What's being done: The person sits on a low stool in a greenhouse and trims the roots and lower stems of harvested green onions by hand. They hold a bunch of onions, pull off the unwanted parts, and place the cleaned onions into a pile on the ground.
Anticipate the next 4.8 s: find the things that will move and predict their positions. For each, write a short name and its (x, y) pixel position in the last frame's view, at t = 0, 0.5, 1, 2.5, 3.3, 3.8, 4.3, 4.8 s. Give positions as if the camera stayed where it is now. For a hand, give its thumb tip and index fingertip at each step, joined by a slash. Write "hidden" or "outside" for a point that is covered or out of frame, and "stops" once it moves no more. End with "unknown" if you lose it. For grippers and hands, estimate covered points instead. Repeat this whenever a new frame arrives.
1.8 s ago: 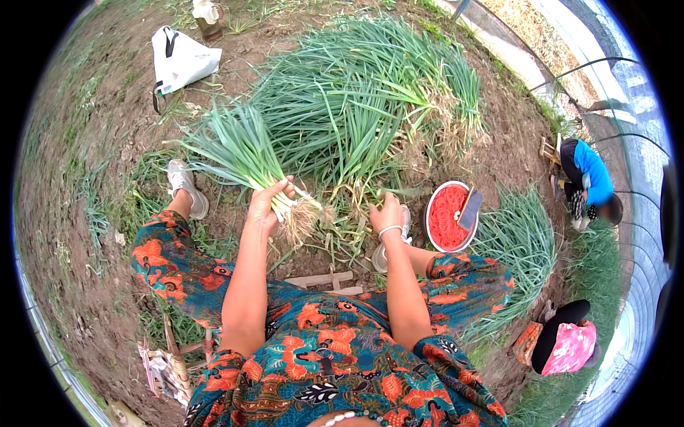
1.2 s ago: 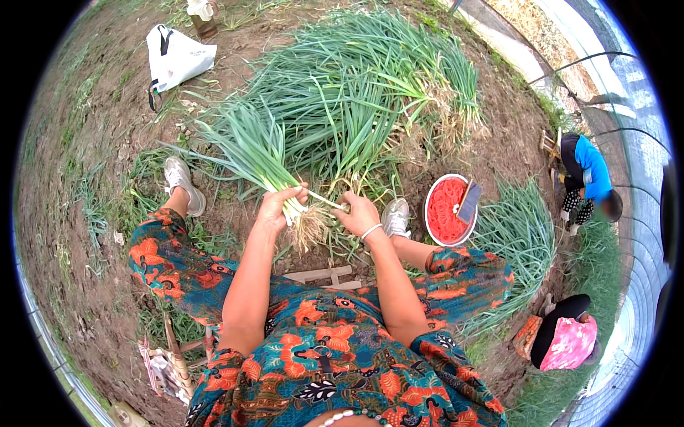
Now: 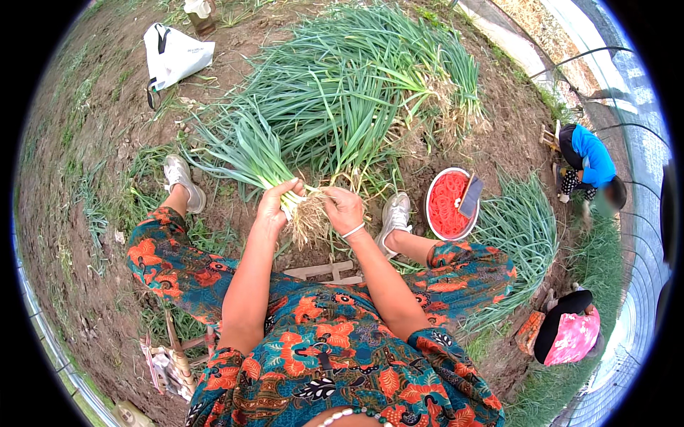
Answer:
bunch of green onions: (269, 171) (257, 168) (277, 176) (265, 165) (264, 161) (284, 164) (237, 158) (261, 164)
single green onion: (299, 185) (289, 177) (297, 162) hidden hidden hidden hidden hidden
single green onion: hidden hidden hidden hidden (316, 151) (319, 172) (263, 169) (288, 183)
left hand: (294, 181)/(294, 179) (282, 172)/(282, 171) (298, 192)/(305, 182) (293, 188)/(289, 191) (293, 186)/(292, 187) (313, 192)/(311, 189) (266, 167)/(259, 163) (286, 178)/(281, 173)
right hand: (327, 197)/(323, 189) (376, 178)/(382, 172) (325, 188)/(327, 187) (308, 182)/(319, 175) (309, 171)/(318, 167) (324, 205)/(321, 199) (372, 196)/(380, 191) (352, 182)/(344, 189)

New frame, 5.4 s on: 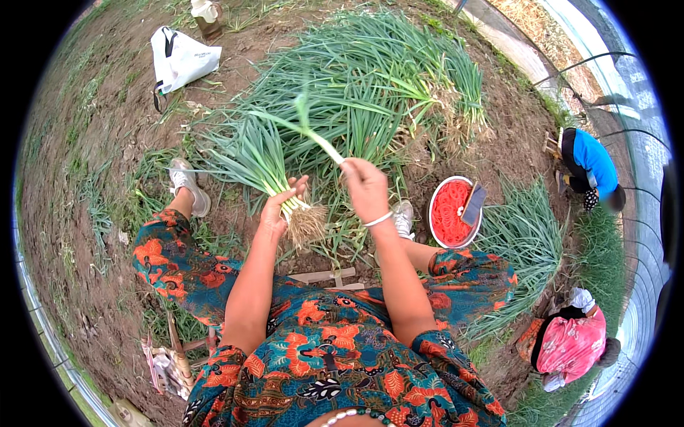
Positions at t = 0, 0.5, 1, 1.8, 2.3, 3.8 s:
bunch of green onions: (267, 171) (245, 131) (258, 136) (278, 172) (253, 164) (280, 172)
single green onion: hidden hidden (357, 152) (303, 170) hidden hidden
left hand: (293, 191)/(292, 182) (246, 126)/(254, 119) (277, 162)/(278, 162) (303, 194)/(302, 191) (286, 179)/(286, 178) (301, 191)/(305, 191)
right hand: (348, 166)/(343, 166) (354, 185)/(348, 186) (348, 177)/(354, 180) (319, 198)/(320, 197) (349, 203)/(352, 206) (313, 210)/(318, 210)

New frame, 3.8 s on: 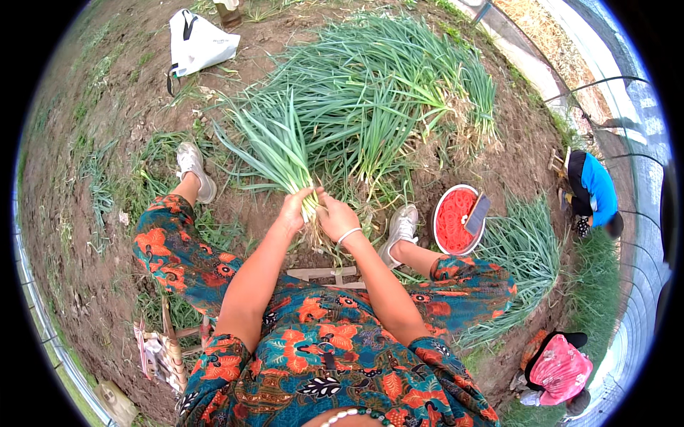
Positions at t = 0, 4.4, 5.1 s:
bunch of green onions: (291, 165) (307, 183) (284, 181)
right hand: (321, 206)/(325, 206) (314, 229)/(311, 231) (292, 230)/(287, 229)

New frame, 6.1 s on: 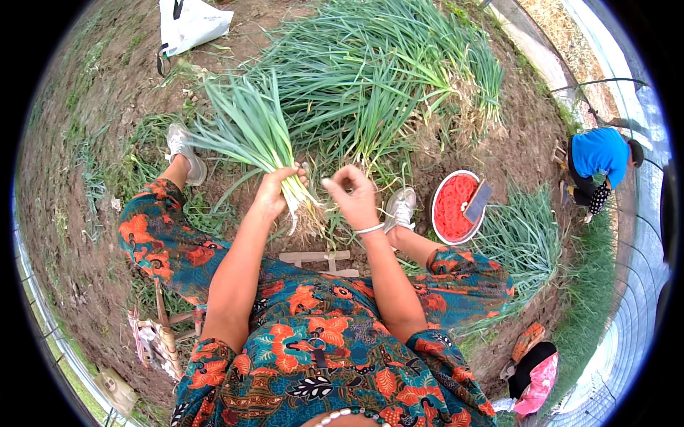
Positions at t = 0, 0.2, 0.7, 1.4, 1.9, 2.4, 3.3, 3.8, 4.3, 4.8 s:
bunch of green onions: (269, 152) (278, 157) (270, 159) (256, 151) (271, 157) (269, 154) (244, 93) (259, 152) (254, 153) (269, 152)
single green onion: hidden (296, 164) (327, 119) hidden hidden hidden hidden hidden hidden hidden
single green onion: hidden hidden hidden hidden hidden hidden (372, 135) (373, 126) (280, 175) (296, 174)
left hand: (294, 169)/(296, 165) (300, 176)/(305, 174) (293, 177)/(297, 174) (282, 165)/(283, 156) (299, 173)/(297, 162) (299, 167)/(298, 160) (260, 135)/(261, 132) (276, 180)/(279, 177) (278, 172)/(279, 167) (292, 173)/(293, 165)
right hand: (326, 183)/(336, 186) (307, 204)/(312, 199) (344, 169)/(344, 173) (345, 197)/(347, 196) (322, 184)/(323, 178) (320, 193)/(337, 178) (369, 164)/(372, 163) (361, 156)/(359, 161) (332, 189)/(339, 205) (324, 198)/(322, 207)

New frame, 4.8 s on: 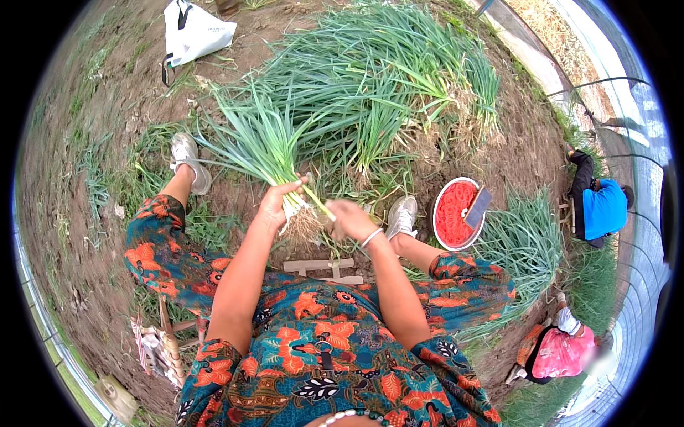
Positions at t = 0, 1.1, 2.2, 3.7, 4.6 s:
bunch of green onions: (275, 162) (232, 82) (273, 163) (283, 166) (274, 161)
single green onion: hidden (369, 141) (350, 150) (301, 175) (303, 181)
left hand: (297, 183)/(298, 175) (246, 97)/(260, 97) (293, 183)/(294, 182) (307, 187)/(311, 182) (304, 187)/(303, 182)
right hand: (328, 206)/(327, 216) (358, 166)/(368, 166) (360, 175)/(354, 179) (316, 193)/(315, 195) (364, 197)/(369, 199)

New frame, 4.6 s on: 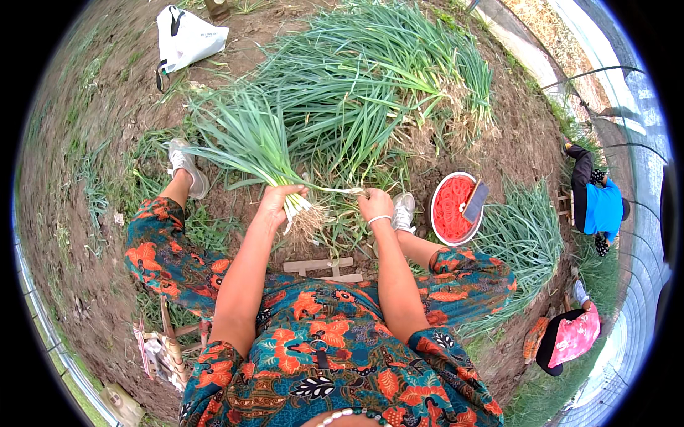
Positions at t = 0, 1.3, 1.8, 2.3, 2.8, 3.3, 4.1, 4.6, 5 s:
bunch of green onions: (269, 162) (236, 135) (261, 159) (278, 168) (268, 161) (270, 167) (257, 152) (268, 155) (275, 165)
single green onion: hidden hidden (357, 153) (299, 174) (295, 182) (297, 184) hidden hidden hidden
single green onion: hidden hidden hidden hidden hidden hidden (355, 153) (349, 152) (318, 168)
left hand: (300, 187)/(299, 182) (251, 158)/(259, 151) (273, 174)/(277, 172) (298, 189)/(300, 185) (290, 179)/(290, 177) (297, 184)/(299, 181) (278, 175)/(277, 173) (289, 178)/(290, 179) (296, 184)/(299, 183)
right hand: (361, 195)/(366, 197) (360, 208)/(365, 205) (359, 180)/(354, 181) (308, 197)/(307, 199) (325, 191)/(330, 179) (348, 187)/(352, 189) (338, 171)/(339, 168) (342, 180)/(349, 188) (325, 192)/(331, 200)

